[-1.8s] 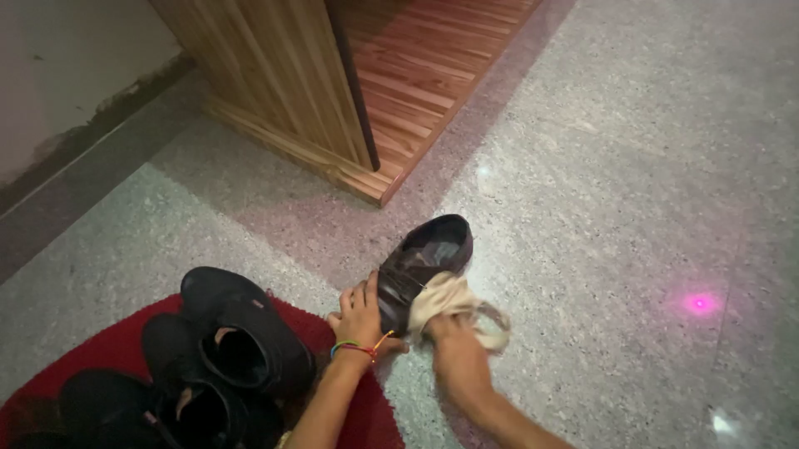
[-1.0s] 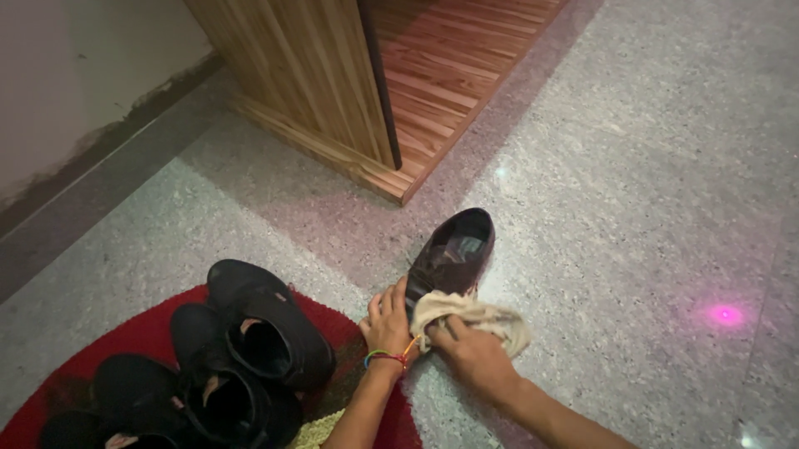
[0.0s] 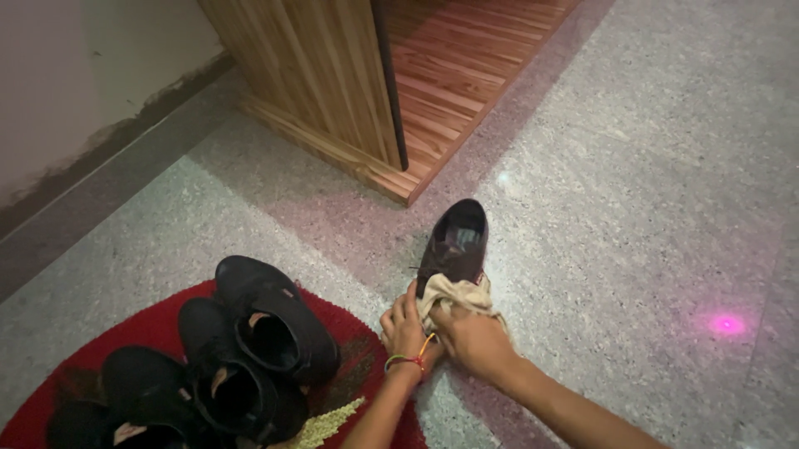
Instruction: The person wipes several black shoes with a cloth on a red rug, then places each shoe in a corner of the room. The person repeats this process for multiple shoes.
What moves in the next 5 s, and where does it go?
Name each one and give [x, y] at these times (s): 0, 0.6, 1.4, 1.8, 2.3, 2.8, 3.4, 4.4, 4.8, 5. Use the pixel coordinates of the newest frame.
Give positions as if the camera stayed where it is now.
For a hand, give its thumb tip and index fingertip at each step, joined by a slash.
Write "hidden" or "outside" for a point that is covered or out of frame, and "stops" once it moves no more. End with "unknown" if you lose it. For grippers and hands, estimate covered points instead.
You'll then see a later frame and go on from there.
dark brown leather lace-up shoe: [451, 266] [447, 275] [479, 316] [492, 326] [471, 312] [473, 306] [453, 302] [446, 298] [457, 324] [451, 338]
beige cloth: [459, 299] [468, 287] [490, 350] [536, 352] [568, 237] [520, 310] [513, 309] [486, 312] [508, 326] [516, 349]
left hand: [443, 341]/[412, 280] [443, 350]/[415, 282] [429, 351]/[455, 294] [425, 365]/[455, 294] [429, 308]/[421, 265] [495, 318]/[457, 269] [475, 297]/[455, 287] [464, 287]/[443, 258] [425, 279]/[400, 255] [416, 265]/[410, 261]
right hand: [440, 330]/[440, 320] [446, 293]/[456, 263] [476, 333]/[484, 342] [562, 357]/[560, 350] [565, 275]/[586, 269] [544, 306]/[537, 297] [518, 344]/[521, 343] [438, 326]/[431, 311] [474, 357]/[465, 348] [482, 372]/[474, 362]

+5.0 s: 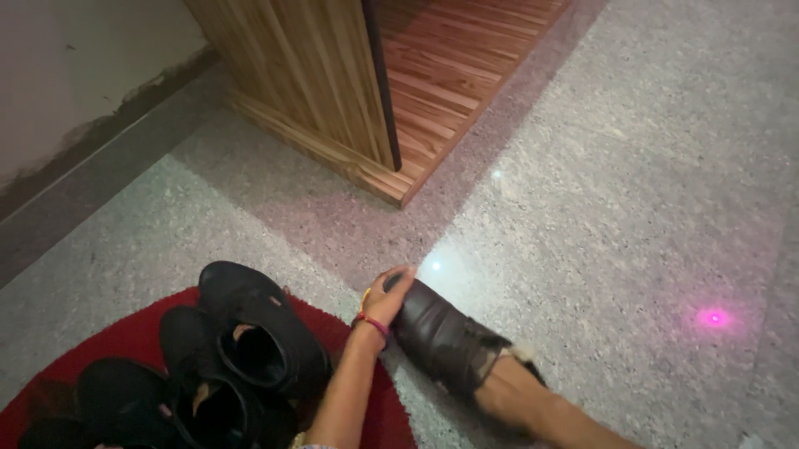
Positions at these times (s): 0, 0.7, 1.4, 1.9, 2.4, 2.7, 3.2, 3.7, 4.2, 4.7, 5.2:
dark brown leather lace-up shoe: [449, 345] [457, 356] [443, 350] [448, 311] [466, 317] [472, 320] [485, 327] [461, 270] [488, 311] [457, 329] [454, 337]
beige cloth: [517, 355] [502, 388] [517, 363] [526, 338] [488, 393] [542, 323] [547, 359] [585, 340] [603, 318] stops
left hand: [413, 270]/[407, 265] [436, 263]/[436, 264] [404, 254]/[393, 257] [408, 215]/[396, 216] [450, 218]/[440, 216] [443, 218]/[432, 216] [462, 231]/[452, 227] [451, 202]/[438, 190] [567, 394]/[592, 378] [544, 431]/[559, 387] outside/[552, 443]
right hand: [482, 380]/[473, 370] [475, 392]/[473, 386] [489, 409]/[496, 407] [492, 372]/[491, 364] [486, 373]/[489, 374] [515, 365]/[508, 345] [500, 394]/[516, 396] [578, 311]/[577, 275] [536, 287]/[529, 304] [457, 398]/[499, 303] [466, 415]/[478, 320]

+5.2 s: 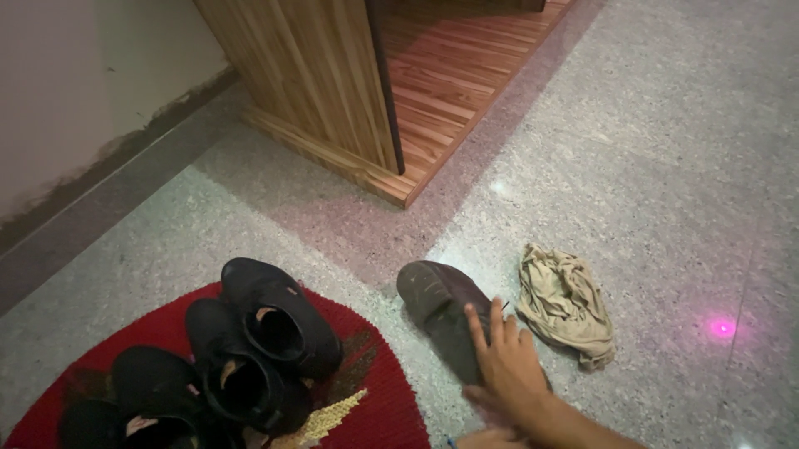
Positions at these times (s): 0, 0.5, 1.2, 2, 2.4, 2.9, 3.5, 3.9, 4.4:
dark brown leather lace-up shoe: [454, 324] [494, 265] [523, 279] [478, 184] [510, 187] [439, 209] [289, 238] [36, 401] outside
left hand: [526, 439]/[549, 421] [453, 323]/[453, 292] [408, 269]/[412, 248] [446, 255]/[445, 251] [481, 256]/[475, 262] [412, 259]/[393, 252] [262, 329]/[259, 313] outside unknown
right hand: [468, 396]/[476, 305] [494, 331]/[516, 251] [574, 214]/[513, 262] [470, 259]/[496, 241] [541, 232]/[528, 241] [480, 260]/[469, 250] [351, 266]/[353, 267] [177, 417]/[184, 394] outside

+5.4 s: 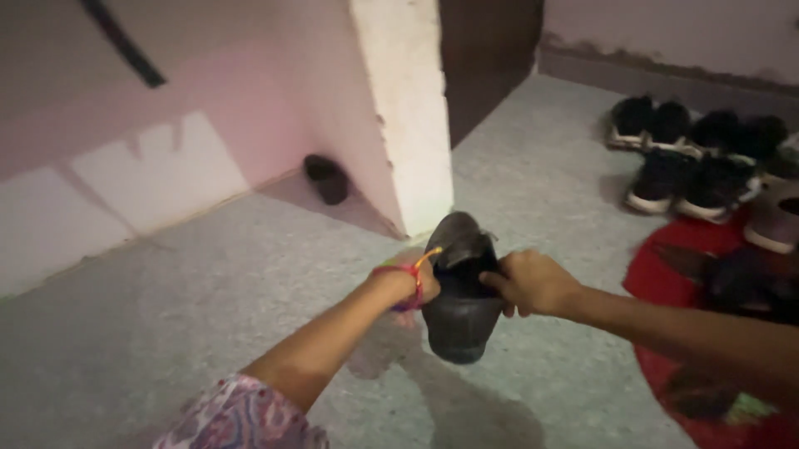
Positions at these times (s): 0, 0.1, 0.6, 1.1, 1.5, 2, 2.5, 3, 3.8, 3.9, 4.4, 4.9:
dark brown leather lace-up shoe: [461, 284] [383, 284] [150, 213] [127, 186] [124, 157] [115, 127] [117, 128] [168, 154] stops
left hand: [422, 291]/[417, 296] [395, 289]/[389, 293] [352, 234]/[354, 238] [300, 240]/[309, 254] [272, 258]/[260, 247] [232, 254]/[227, 233] [239, 266]/[240, 246] [249, 260]/[230, 248] [266, 299]/[249, 287] [274, 307]/[257, 292] [317, 309]/[295, 294] [478, 266]/[449, 242]
right hand: [485, 275]/[503, 300] [452, 274]/[476, 299] [326, 235]/[353, 192] [321, 258]/[327, 239] [314, 233]/[320, 219] [295, 227]/[298, 216] [281, 218]/[264, 199] [268, 219]/[271, 205] [321, 257]/[320, 241] [324, 262]/[324, 249] [326, 271]/[310, 248] [490, 249]/[487, 223]

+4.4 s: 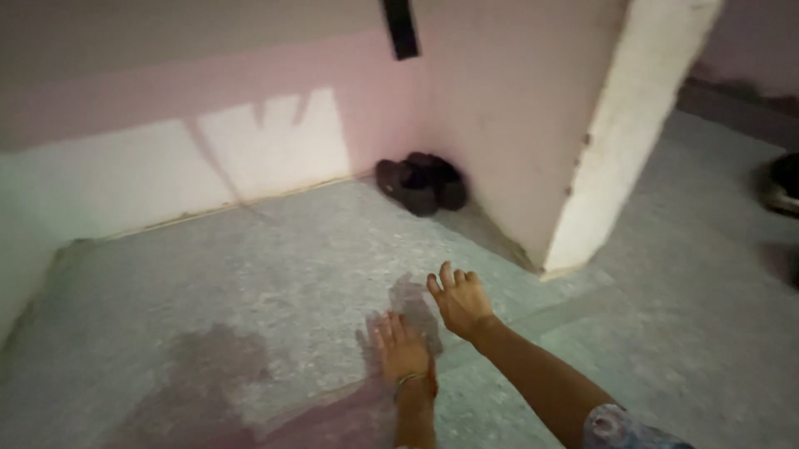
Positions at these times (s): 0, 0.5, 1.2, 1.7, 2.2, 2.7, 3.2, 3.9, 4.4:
left hand: [423, 335]/[401, 315] [616, 330]/[583, 297] [794, 402]/outside outside outside outside outside outside outside
right hand: [447, 301]/[433, 276] [631, 314]/[631, 285] outside outside outside unknown

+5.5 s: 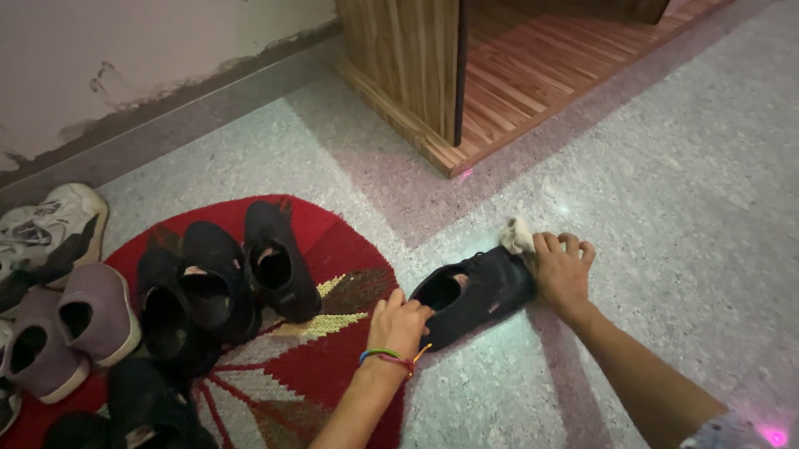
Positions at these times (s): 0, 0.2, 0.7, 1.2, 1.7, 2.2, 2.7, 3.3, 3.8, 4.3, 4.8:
beige cloth: [518, 239] [503, 257] [525, 231] [503, 290] [484, 297] [445, 350] [475, 298] [485, 245] [454, 331] [507, 287] [504, 207]
black lace-up shoe: [472, 294] [467, 295] [475, 291] [466, 287] [462, 278] [468, 275] [461, 265] [451, 270] [454, 260] [456, 244] [475, 227]
left hand: [424, 326]/[428, 316] [427, 322]/[426, 318] [428, 323]/[426, 321] [423, 321]/[423, 321] [431, 326]/[429, 318] [435, 331]/[432, 317] [443, 314]/[431, 311] [444, 297]/[429, 310] [444, 293]/[429, 305] [486, 315]/[469, 303] [472, 309]/[456, 275]
right hand: [524, 254]/[532, 235] [503, 284]/[509, 258] [527, 250]/[536, 231] [491, 323]/[498, 296] [468, 330]/[484, 303] [461, 375]/[454, 350] [462, 327]/[471, 293] [490, 251]/[491, 232] [449, 344]/[480, 312] [483, 317]/[513, 293] [510, 247]/[520, 204]

